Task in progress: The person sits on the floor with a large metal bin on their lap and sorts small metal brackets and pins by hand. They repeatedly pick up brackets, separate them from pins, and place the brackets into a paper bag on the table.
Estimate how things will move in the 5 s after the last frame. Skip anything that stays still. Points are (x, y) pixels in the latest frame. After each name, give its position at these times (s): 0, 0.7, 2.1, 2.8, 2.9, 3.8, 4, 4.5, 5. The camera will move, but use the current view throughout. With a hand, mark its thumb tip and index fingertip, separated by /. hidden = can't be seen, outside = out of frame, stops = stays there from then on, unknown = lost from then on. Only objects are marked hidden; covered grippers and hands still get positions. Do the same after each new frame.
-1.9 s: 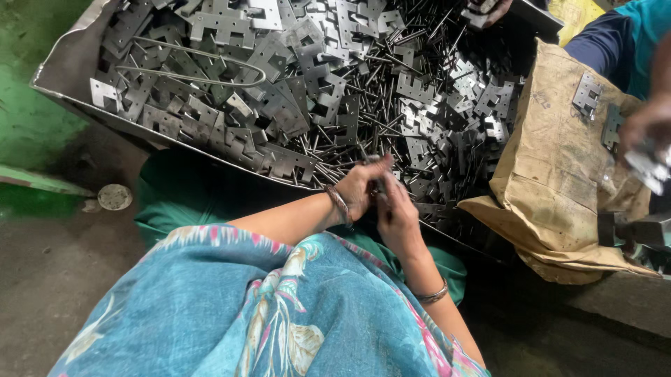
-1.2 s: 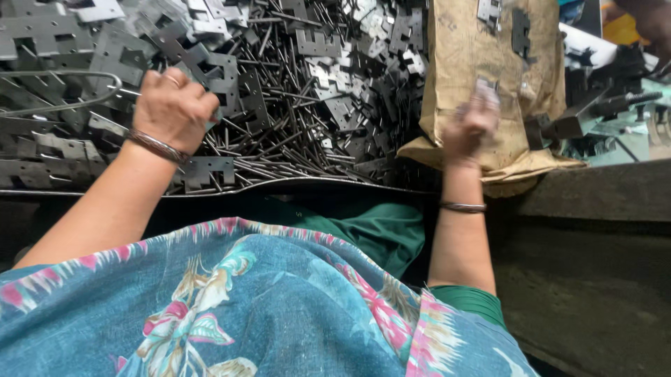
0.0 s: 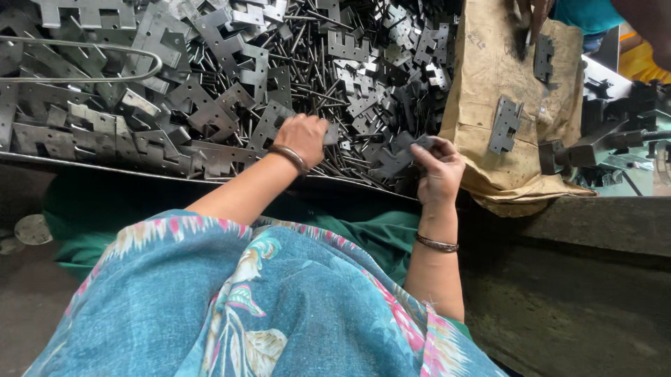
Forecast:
notched steel hinge plate: (323, 134) (344, 145) (510, 132) (510, 132) (510, 132) (510, 132) (510, 132) (522, 105) (527, 102)
notched steel hinge plate: hidden hidden (306, 152) (289, 130) (309, 148) (557, 121) (552, 122) (538, 128) (538, 128)
small steel hinge leaf: hidden hidden (418, 136) (371, 145) (348, 141) hidden hidden hidden hidden
notched steel hinge plate: hidden hidden hidden hidden hidden (312, 78) (270, 56) (264, 109) (287, 152)
left hand: (321, 135)/(322, 131) (338, 166)/(332, 142) (288, 164)/(295, 152) (306, 124)/(315, 119) (307, 128)/(324, 128) (309, 86)/(307, 71) (261, 33)/(260, 35) (267, 96)/(273, 79) (274, 152)/(278, 149)
right hand: (417, 147)/(428, 136) (362, 163)/(363, 136) (430, 135)/(432, 132) (373, 146)/(374, 126) (348, 152)/(360, 121) (560, 145)/(572, 112) (538, 143)/(554, 125) (511, 129)/(519, 114) (386, 169)/(401, 138)

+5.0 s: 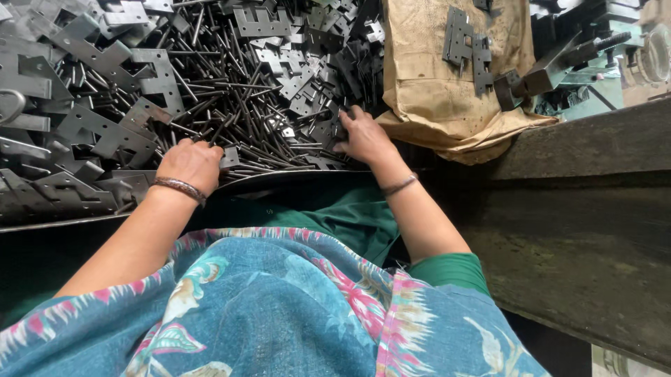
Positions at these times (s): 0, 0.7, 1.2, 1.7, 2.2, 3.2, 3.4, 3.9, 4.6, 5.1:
notched steel hinge plate: (224, 159) (224, 165) (216, 163) (152, 141) (146, 153) (217, 182) (258, 139) (456, 63) (436, 68) (436, 68)
notched steel hinge plate: hidden hidden hidden hidden hidden hidden hidden hidden (61, 113) (210, 139)
left hand: (209, 163)/(214, 158) (218, 163)/(221, 161) (220, 161)/(225, 153) (195, 133)/(196, 133) (171, 128)/(171, 122) (217, 135)/(246, 133) (269, 163)/(245, 120) (143, 141)/(88, 108) (51, 87)/(63, 71) (197, 141)/(195, 136)
right hand: (335, 148)/(340, 113) (356, 121)/(363, 89) (352, 119)/(358, 109) (309, 121)/(310, 101) (295, 139)/(292, 115) (248, 181)/(238, 157) (295, 142)/(287, 123) (449, 79)/(458, 52) (254, 159)/(240, 130) (299, 113)/(297, 100)

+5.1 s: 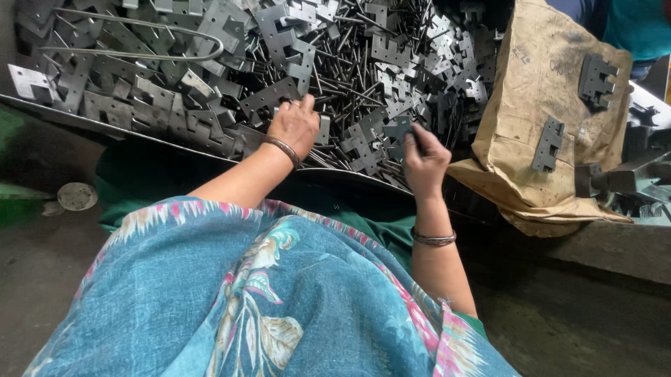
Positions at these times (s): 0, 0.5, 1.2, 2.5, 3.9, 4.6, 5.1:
notched steel hinge plate: (318, 128) (295, 122) (568, 148) (577, 168) stops
notched steel hinge plate: hidden hidden hidden (331, 122) (438, 141) (546, 133) (546, 133)
notched steel hinge plate: hidden hidden hidden hidden hidden (330, 103) (323, 182)
left hand: (306, 126)/(306, 121) (317, 118)/(319, 104) (295, 119)/(284, 78) (329, 134)/(321, 123) (318, 131)/(317, 125) (328, 118)/(329, 107) (321, 155)/(327, 147)
right hand: (409, 136)/(411, 124) (391, 147)/(398, 119) (548, 153)/(566, 140) (361, 166)/(362, 126) (447, 158)/(457, 137) (435, 141)/(445, 118) (360, 168)/(379, 139)

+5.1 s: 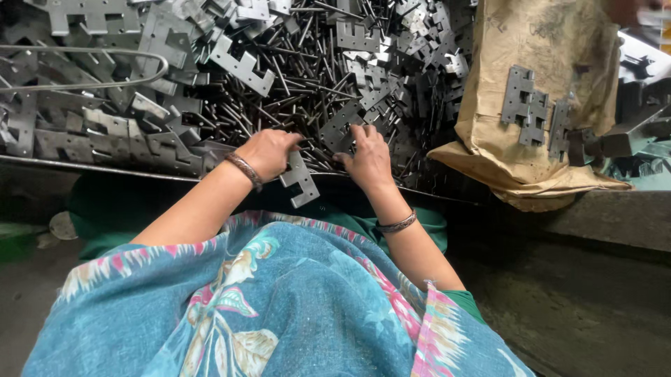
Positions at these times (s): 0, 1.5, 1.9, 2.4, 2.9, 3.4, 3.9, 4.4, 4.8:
notched steel hinge plate: (299, 178) (294, 145) (344, 139) (491, 85) (529, 93) (529, 93) hidden hidden hidden
notched steel hinge plate: hidden hidden hidden (269, 155) (264, 108) (249, 101) (230, 72) (310, 147) (287, 120)
small steel hinge leaf: hidden hidden hidden hidden (409, 95) (376, 101) (395, 130) (406, 140) (379, 137)
left hand: (294, 151)/(299, 141) (302, 127)/(313, 120) (324, 170)/(319, 132) (258, 161)/(260, 141) (264, 118)/(262, 105) (244, 88)/(256, 90) (247, 100)/(255, 40) (299, 139)/(299, 136) (295, 99)/(306, 97)
right hand: (337, 158)/(351, 126) (353, 155)/(359, 120) (356, 155)/(356, 124) (488, 108)/(505, 83) (407, 99)/(421, 76) (392, 105)/(399, 99) (395, 149)/(406, 130) (400, 157)/(411, 139) (376, 154)/(386, 125)

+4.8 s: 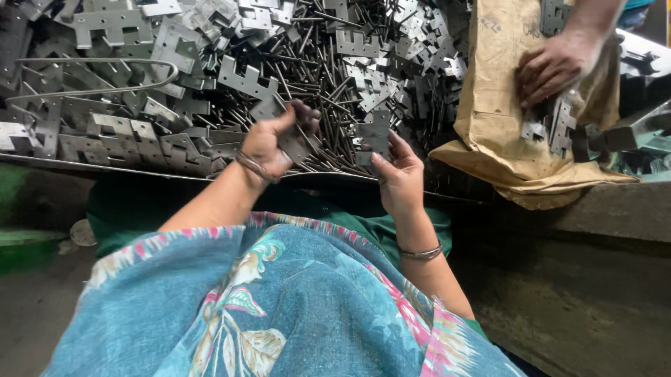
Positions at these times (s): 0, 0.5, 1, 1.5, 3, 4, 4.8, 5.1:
notched steel hinge plate: (281, 126) (350, 138) (561, 90) (523, 106) (523, 106) hidden hidden hidden
notched steel hinge plate: hidden hidden (261, 89) (218, 70) (319, 157) (522, 102) stops
notched steel hinge plate: hidden hidden hidden hidden hidden (253, 98) (266, 108) (297, 85)
left hand: (290, 105)/(301, 103) (342, 141)/(340, 124) (261, 109)/(254, 84) (221, 52)/(230, 44) (294, 122)/(317, 128) (273, 110)/(260, 99) (273, 112)/(266, 105) (267, 104)/(276, 92)
right hand: (372, 156)/(381, 127) (362, 152)/(362, 123) (557, 106)/(575, 80) (351, 152)/(367, 131) (331, 179)/(336, 152) (475, 110)/(473, 112) (411, 137)/(409, 136) (407, 148)/(410, 135)

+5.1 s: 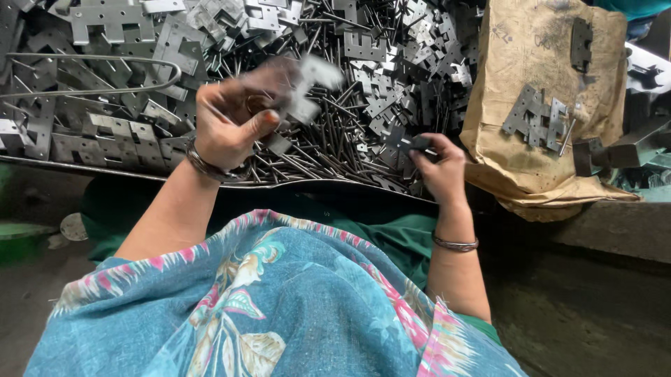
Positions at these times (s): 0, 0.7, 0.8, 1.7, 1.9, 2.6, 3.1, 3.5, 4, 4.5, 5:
notched steel hinge plate: (304, 89) (351, 90) (323, 86) (283, 135) (279, 135) (278, 132) (276, 131) (272, 133) (268, 132) (258, 128) (311, 145)
small steel hinge leaf: (404, 145) (433, 169) (434, 163) (520, 119) (534, 107) hidden hidden hidden hidden hidden hidden
left hand: (274, 107)/(283, 95) (363, 80)/(358, 86) (340, 69)/(346, 75) (297, 121)/(297, 113) (291, 121)/(290, 114) (289, 116)/(289, 111) (286, 118)/(286, 109) (284, 117)/(284, 109) (279, 118)/(277, 111) (267, 107)/(270, 105) (302, 113)/(326, 127)
right hand: (412, 153)/(415, 140) (447, 164)/(453, 154) (443, 159)/(444, 150) (507, 127)/(523, 132) (519, 128)/(530, 124) (542, 102)/(556, 110) (613, 140)/(641, 133) (578, 140)/(609, 142) (595, 137)/(604, 129) (571, 139)/(593, 135) (321, 167)/(314, 137)

